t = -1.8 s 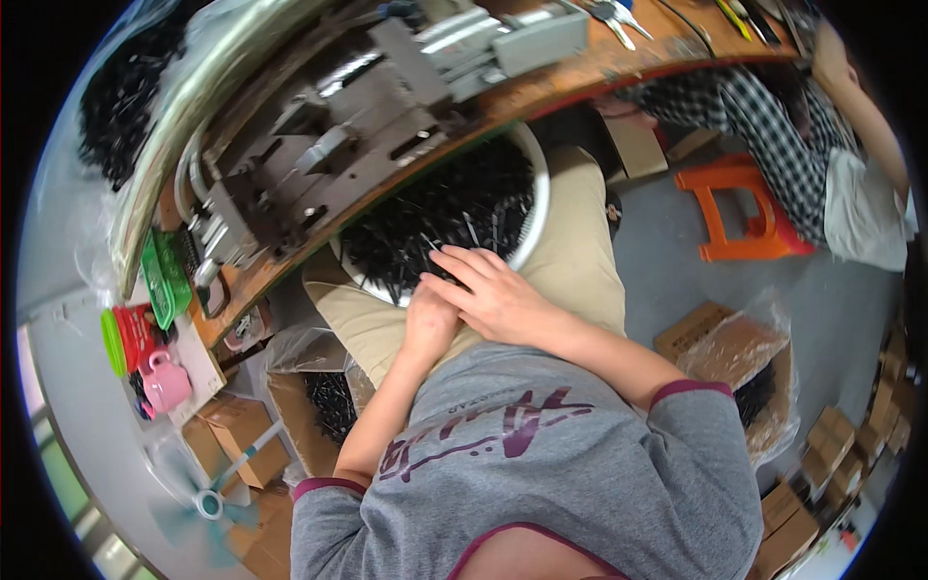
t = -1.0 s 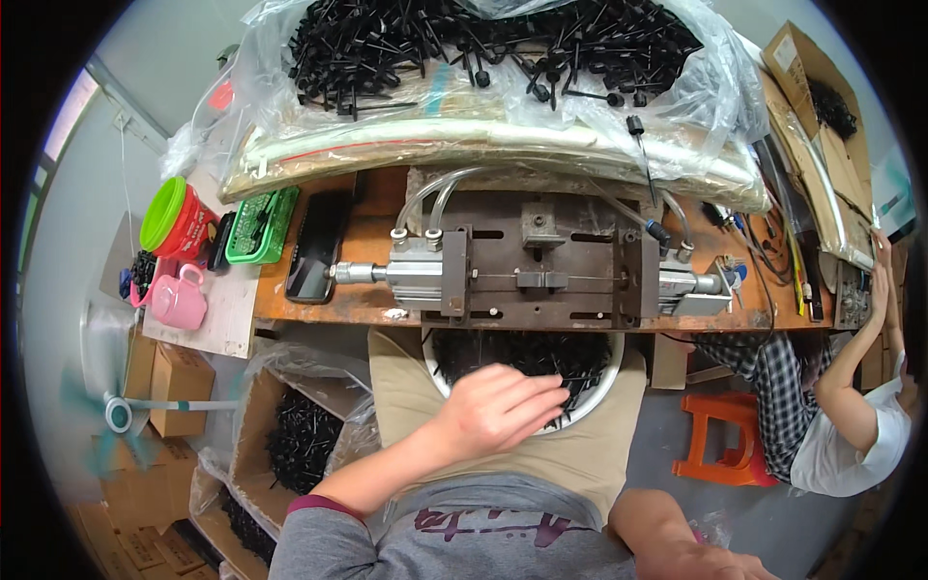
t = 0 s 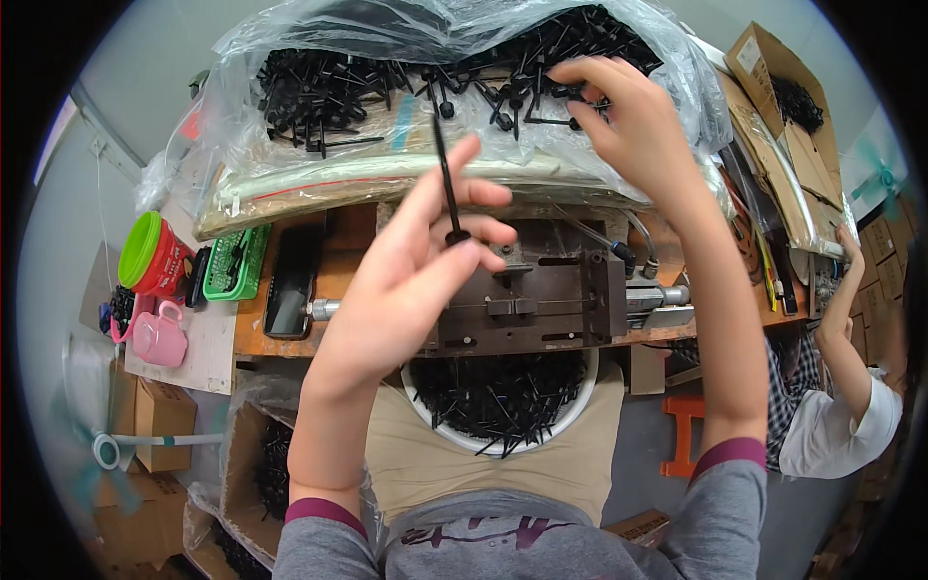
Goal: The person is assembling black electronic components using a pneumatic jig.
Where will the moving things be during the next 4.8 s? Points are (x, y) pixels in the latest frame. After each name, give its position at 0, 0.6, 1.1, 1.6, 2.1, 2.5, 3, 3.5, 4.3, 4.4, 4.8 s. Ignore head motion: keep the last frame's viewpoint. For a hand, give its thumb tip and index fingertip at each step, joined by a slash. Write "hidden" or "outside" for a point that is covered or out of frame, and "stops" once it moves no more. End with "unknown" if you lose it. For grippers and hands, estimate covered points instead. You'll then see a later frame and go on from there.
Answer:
black stemmed component: (447, 188) (512, 293) (515, 291) hidden hidden hidden hidden hidden hidden hidden hidden
black stemmed component: (558, 122) (544, 105) (660, 145) (540, 314) (515, 305) (513, 298) (510, 320) hidden hidden hidden hidden
black stemmed component: hidden hidden hidden hidden (504, 125) (454, 120) (551, 366) (441, 341) (518, 296) (518, 292) (512, 326)
black stemmed component: hidden hidden hidden hidden hidden hidden (556, 297) (514, 292) hidden hidden hidden
black stemmed component: hidden hidden hidden hidden hidden (511, 135) (511, 135) (511, 135) (530, 133) (545, 129) (588, 316)
left hand: (480, 226)/(480, 149) (518, 377)/(515, 355) (522, 374)/(517, 352) (523, 135)/(508, 118) (493, 128)/(500, 115) (477, 136)/(485, 103) (544, 381)/(563, 333) (464, 383)/(465, 340) (520, 371)/(520, 349) (519, 371)/(520, 348) (526, 365)/(516, 313)
right hand: (584, 105)/(561, 75) (546, 115)/(547, 103) (678, 132)/(658, 127) (538, 370)/(535, 345) (530, 387)/(521, 356) (521, 371)/(514, 347) (541, 370)/(561, 338) (526, 366)/(522, 349) (560, 133)/(555, 132) (570, 130)/(561, 126) (561, 306)/(558, 283)

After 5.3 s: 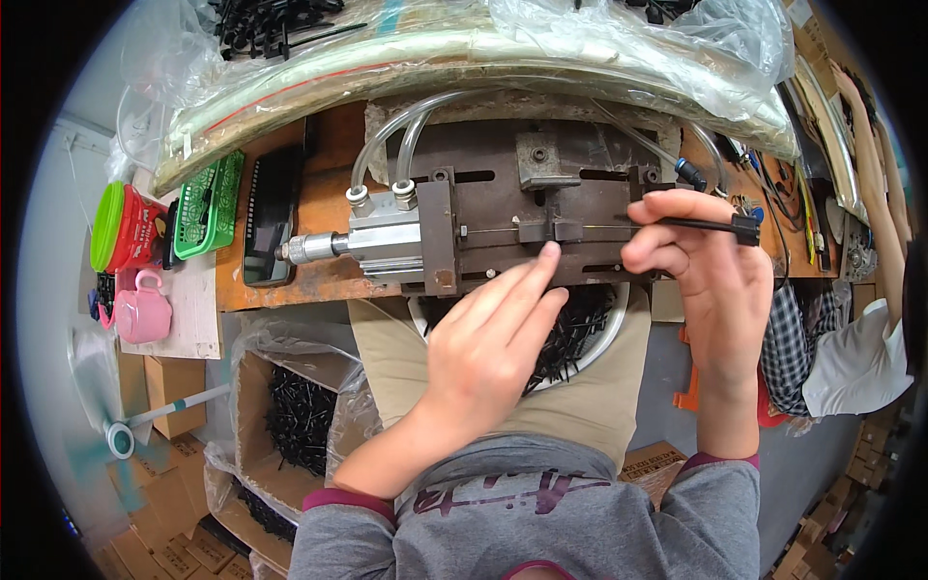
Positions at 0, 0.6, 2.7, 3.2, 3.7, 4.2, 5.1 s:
black stemmed component: (703, 225) (613, 278) hidden hidden hidden hidden hidden
black stemmed component: hidden hidden (624, 129) (535, 208) (549, 211) (553, 212) hidden
bunch of black stemmed components: hidden hidden outside outside (580, 11) hidden (615, 348)
left hand: (543, 320)/(556, 294) (554, 225)/(556, 175) (564, 316)/(561, 240) (541, 320)/(548, 283) (552, 308)/(552, 284) (554, 311)/(553, 287) (569, 348)/(577, 305)
right hand: (726, 220)/(652, 187) (604, 317)/(619, 286) (670, 60)/(669, 82) outside (618, 8)/outside outside (589, 329)/(591, 281)

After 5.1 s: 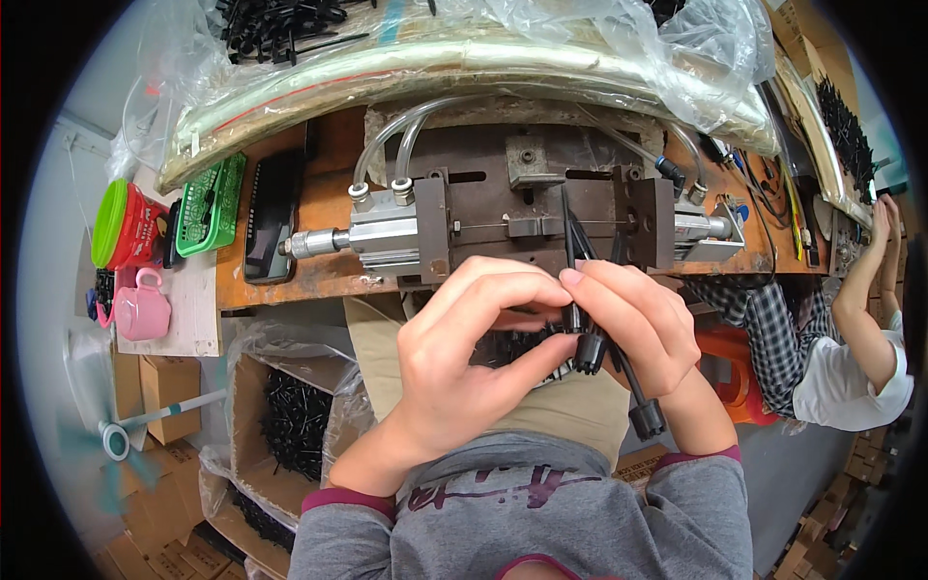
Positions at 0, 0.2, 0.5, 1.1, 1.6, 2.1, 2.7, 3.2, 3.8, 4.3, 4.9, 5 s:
bunch of black stemmed components: (602, 333) (645, 336) (685, 326) (658, 280) (708, 267) (665, 324) (675, 316) (623, 312) (681, 293) (664, 296) (644, 317) (634, 309)
black stemmed component: (570, 268) (541, 261) (537, 217) (539, 251) hidden hidden hidden hidden hidden hidden hidden hidden
black stemmed component: hidden hidden hidden (585, 311) (547, 256) (538, 217) (538, 221) (542, 242) hidden hidden hidden hidden
black stemmed component: hidden hidden hidden hidden hidden hidden hidden (615, 367) (540, 215) (550, 269) (541, 235) (538, 255)
left hand: (558, 334)/(563, 289) (538, 339)/(552, 297) (540, 306)/(543, 279) (577, 359)/(595, 310) (544, 346)/(546, 316) (550, 313)/(549, 275) (542, 312)/(546, 283) (593, 403)/(612, 351) (547, 312)/(549, 272) (548, 329)/(553, 297) (571, 342)/(565, 307) (592, 471)/(600, 420)
right hand: (576, 317)/(576, 268) (598, 304)/(602, 269) (624, 288)/(651, 267) (635, 296)/(624, 288) (686, 266)/(695, 248) (638, 298)/(646, 278) (638, 279)/(647, 260) (617, 294)/(617, 254) (653, 286)/(678, 255) (648, 269)/(679, 212) (611, 334)/(651, 296) (596, 336)/(631, 302)

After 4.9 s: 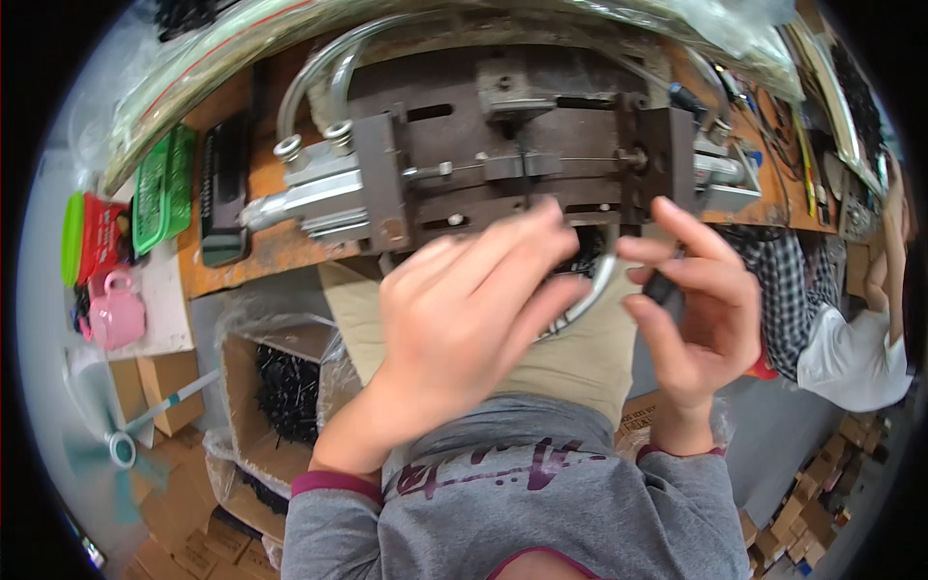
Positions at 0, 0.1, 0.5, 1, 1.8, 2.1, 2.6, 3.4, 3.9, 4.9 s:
clear plastic bag of black components: (188, 17) (188, 17) (188, 17) (188, 17) (188, 17) (188, 17) outside hidden hidden hidden
bunch of black stemmed components: (663, 283) (649, 271) (600, 260) (604, 283) (517, 148) (541, 189) hidden hidden hidden hidden
black stemmed component: (525, 177) (523, 202) hidden hidden hidden hidden hidden hidden hidden hidden
left hand: (570, 311)/(561, 267) (597, 493)/(609, 435) outside unknown
right hand: (619, 300)/(671, 255) (600, 301)/(646, 262) (552, 325)/(591, 283) (551, 351)/(595, 316) (526, 262)/(528, 236) (639, 122)/(661, 84) unknown

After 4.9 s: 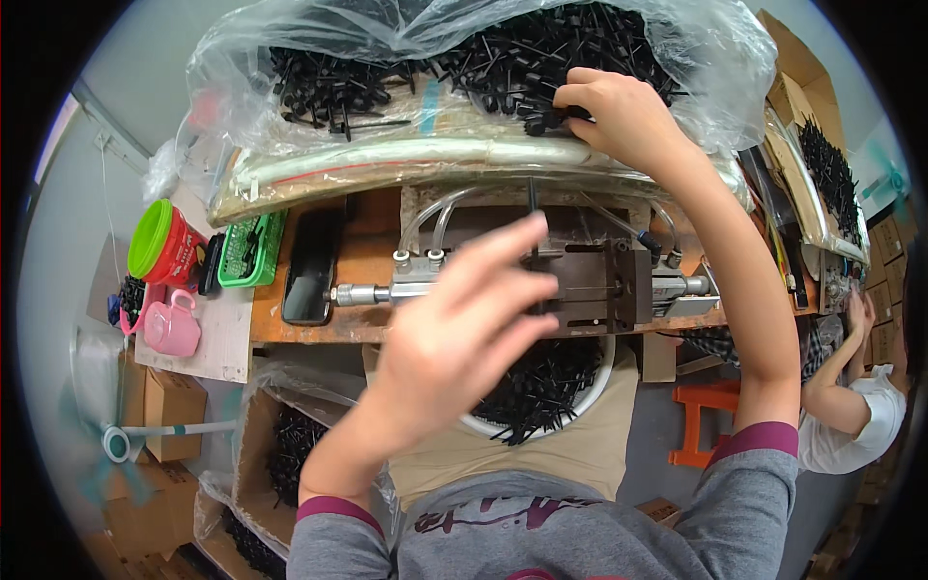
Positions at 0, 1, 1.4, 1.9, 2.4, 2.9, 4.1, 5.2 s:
black stemmed component: (534, 215) (545, 291) hidden hidden hidden hidden hidden hidden
black stemmed component: hidden (551, 319) (543, 287) (539, 281) hidden hidden hidden hidden
black stemmed component: (558, 116) (615, 286) (630, 272) (620, 338) (540, 284) (543, 280) hidden hidden
black stemmed component: hidden hidden hidden (562, 128) (567, 126) (534, 179) (550, 280) hidden
bunch of black stemmed components: hidden hidden hidden hidden hidden hidden (641, 59) (598, 305)
left hand: (541, 327)/(541, 286) (577, 360)/(599, 326) (536, 361)/(540, 338) (542, 356)/(548, 328) (577, 139)/(557, 119) (514, 219)/(526, 172) (549, 358)/(547, 340) (561, 333)/(568, 267)
right hand: (581, 123)/(564, 104) (589, 307)/(583, 304) (636, 306)/(634, 268) (605, 361)/(620, 326) (553, 360)/(552, 339) (551, 357)/(548, 331) (614, 54)/(610, 64) (564, 336)/(564, 302)

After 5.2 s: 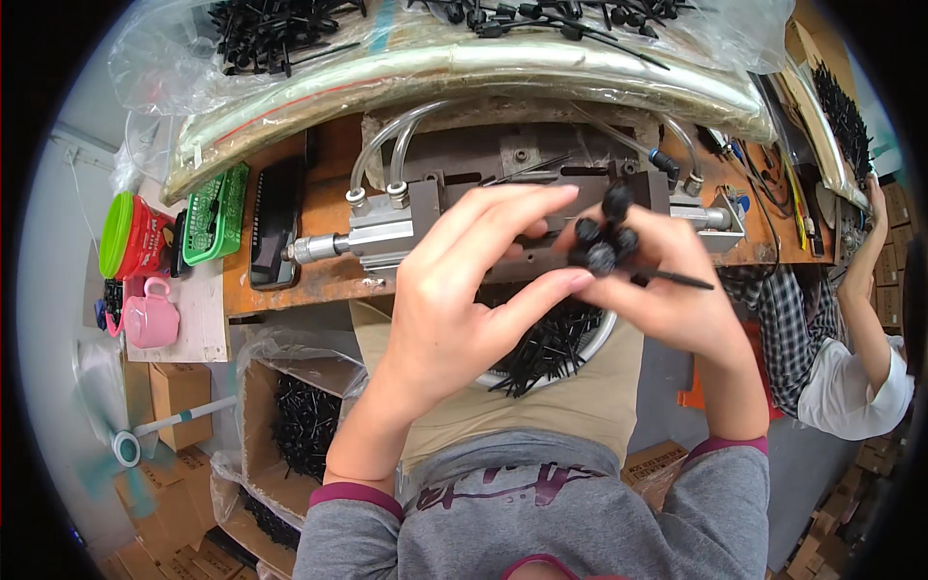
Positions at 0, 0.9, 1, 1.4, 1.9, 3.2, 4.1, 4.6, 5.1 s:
bunch of black stemmed components: (609, 239) (690, 232) (692, 230) (694, 254) (676, 268) (611, 325) (622, 308) (637, 274) (539, 210)
black stemmed component: hidden (567, 311) (539, 306) (535, 216) (538, 238) hidden hidden hidden hidden
black stemmed component: hidden hidden hidden (642, 265) hidden (538, 235) hidden hidden hidden
black stemmed component: hidden hidden hidden hidden hidden (590, 323) (538, 252) hidden hidden
black stemmed component: hidden hidden hidden hidden hidden hidden (601, 345) (536, 206) hidden
left hand: (563, 276)/(568, 190) (525, 344)/(546, 291) (499, 340)/(520, 293) (541, 303)/(543, 278) (582, 323)/(606, 276) (568, 337)/(585, 295) (580, 367)/(594, 321) (532, 291)/(534, 275) (518, 339)/(517, 306)
right hand: (567, 279)/(565, 235) (669, 240)/(643, 227) (676, 238)/(648, 230) (686, 252)/(656, 248) (626, 278)/(608, 263) (603, 308)/(600, 260) (612, 285)/(608, 245) (625, 291)/(642, 246) (563, 296)/(555, 275)

